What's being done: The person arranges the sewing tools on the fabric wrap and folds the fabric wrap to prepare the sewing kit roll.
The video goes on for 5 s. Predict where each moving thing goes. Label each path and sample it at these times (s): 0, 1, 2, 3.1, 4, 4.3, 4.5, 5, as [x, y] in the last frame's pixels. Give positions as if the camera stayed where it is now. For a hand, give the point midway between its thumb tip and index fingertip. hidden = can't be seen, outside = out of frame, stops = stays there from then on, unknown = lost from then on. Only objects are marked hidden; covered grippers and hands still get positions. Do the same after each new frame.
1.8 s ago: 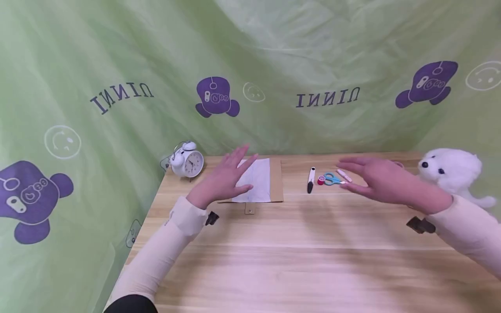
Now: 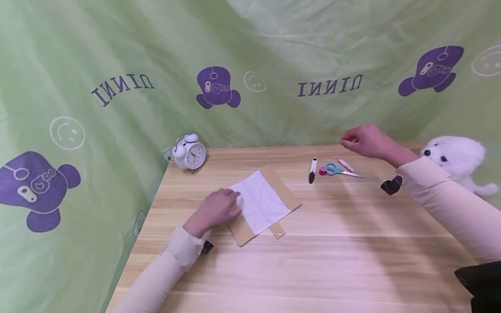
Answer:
tan and white fabric wrap: [259, 203] [279, 217] stops
white thread snips with black cap: [313, 170] [313, 170] [308, 166] [285, 152] [258, 189] [257, 195] [257, 197] [256, 204]
left hand: [240, 206] [258, 252] [268, 257] [251, 214] stops
right hand: [343, 144] [316, 162] [308, 153] [290, 135] [257, 177] [256, 183] [257, 184] [254, 189]

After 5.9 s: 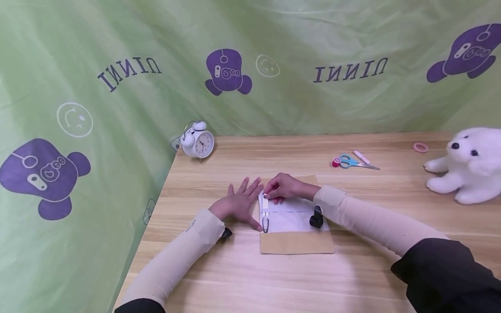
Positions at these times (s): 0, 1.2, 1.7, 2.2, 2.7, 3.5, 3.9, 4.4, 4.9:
red thread spool: [336, 163] [336, 163] [335, 156] [295, 154] [276, 198] [276, 204] stops
right hand: [266, 198] [335, 153] [333, 152] [297, 153] [277, 200] [276, 207] stops

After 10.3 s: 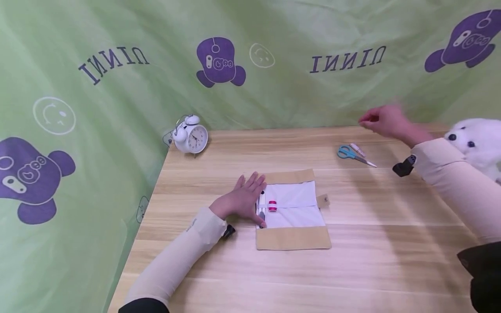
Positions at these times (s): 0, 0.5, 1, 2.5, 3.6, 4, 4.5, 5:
blue-handled scissors: [355, 156] [353, 156] [350, 156] [319, 147] [283, 184] [282, 190] [284, 199] [282, 201]
right hand: [361, 124] [343, 151] [344, 148] [323, 132] [281, 172] [280, 177] [284, 183] [285, 186]

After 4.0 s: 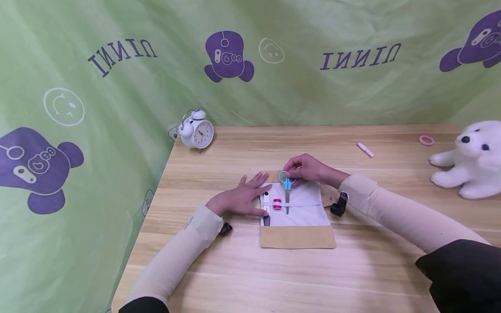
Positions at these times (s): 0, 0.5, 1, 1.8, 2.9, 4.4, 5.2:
blue-handled scissors: [288, 189] [290, 198] [287, 200] [289, 203] stops
pink seam ripper: [366, 150] [366, 150] [366, 150] [366, 150] [366, 150] [366, 150] [367, 135]
right hand: [286, 175] [290, 181] [291, 184] [289, 188] [291, 190] [375, 138] [364, 127]

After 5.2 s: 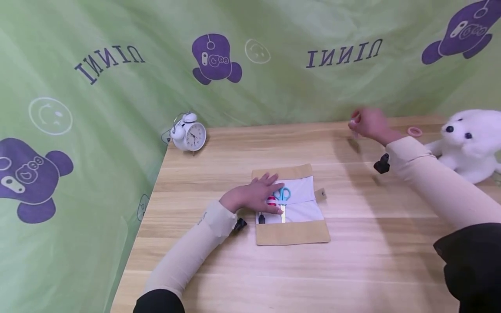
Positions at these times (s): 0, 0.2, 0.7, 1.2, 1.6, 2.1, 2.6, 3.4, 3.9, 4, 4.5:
tan and white fabric wrap: [288, 202] [288, 202] [288, 202] [288, 202] [288, 202] [288, 202] [288, 202] [288, 202] [286, 201] [288, 201] [299, 203]
pink seam ripper: [355, 130] [342, 112] [307, 177] [306, 189] [308, 198] [309, 202] [319, 204] stops
right hand: [352, 123] [341, 108] [306, 171] [305, 183] [307, 189] [308, 193] [307, 184] [296, 238] [305, 238] [309, 236] [334, 201]

